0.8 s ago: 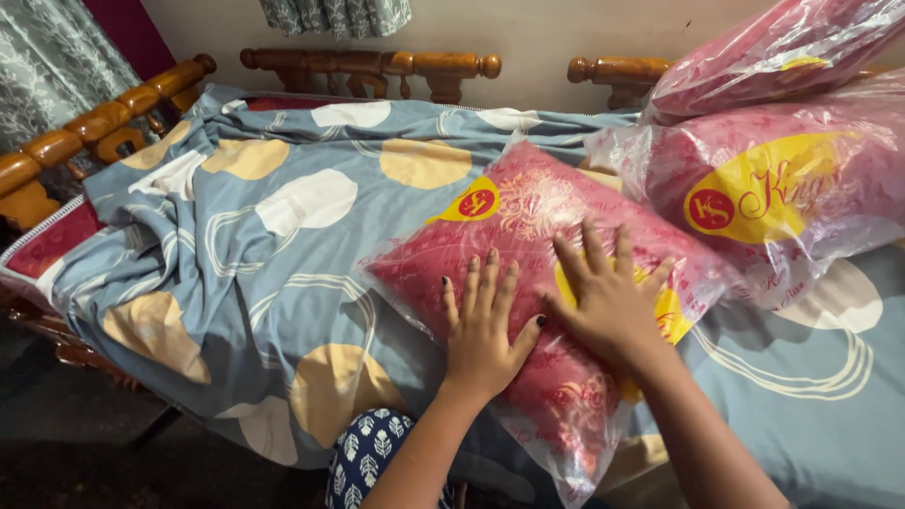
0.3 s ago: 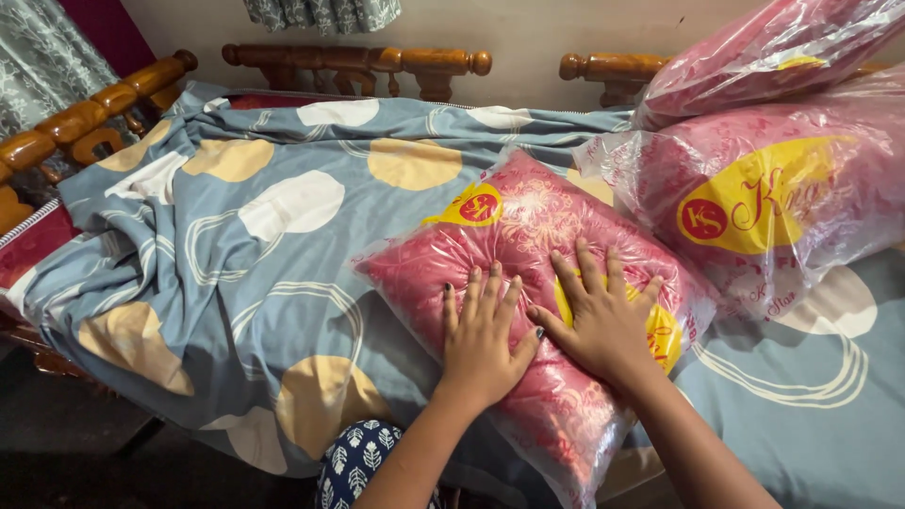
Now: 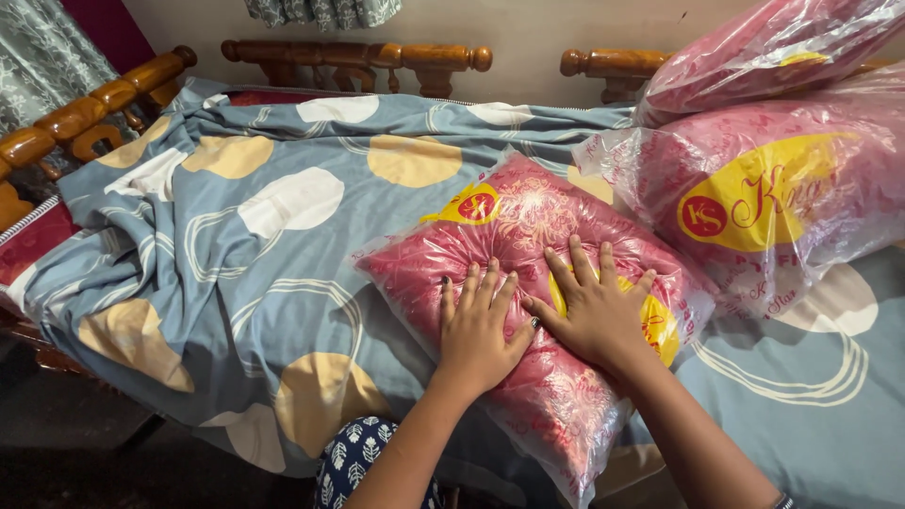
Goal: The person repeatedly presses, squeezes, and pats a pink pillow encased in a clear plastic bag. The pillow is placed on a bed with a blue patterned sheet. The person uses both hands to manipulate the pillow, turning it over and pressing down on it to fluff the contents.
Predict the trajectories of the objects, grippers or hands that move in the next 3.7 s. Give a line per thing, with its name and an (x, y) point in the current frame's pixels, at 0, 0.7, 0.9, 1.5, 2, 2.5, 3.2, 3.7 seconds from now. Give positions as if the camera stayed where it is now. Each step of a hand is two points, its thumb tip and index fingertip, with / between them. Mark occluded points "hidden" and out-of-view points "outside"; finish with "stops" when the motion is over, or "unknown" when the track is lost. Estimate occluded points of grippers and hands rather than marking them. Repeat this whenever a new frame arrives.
left hand: (530, 326)/(512, 272) (462, 256)/(441, 218) (458, 275)/(437, 249) (495, 293)/(469, 244) (507, 308)/(474, 254) stops
right hand: (528, 303)/(552, 250) (584, 434)/(545, 410) (652, 428)/(610, 420) (579, 347)/(585, 284) (540, 319)/(562, 258) (535, 310)/(559, 256) stops

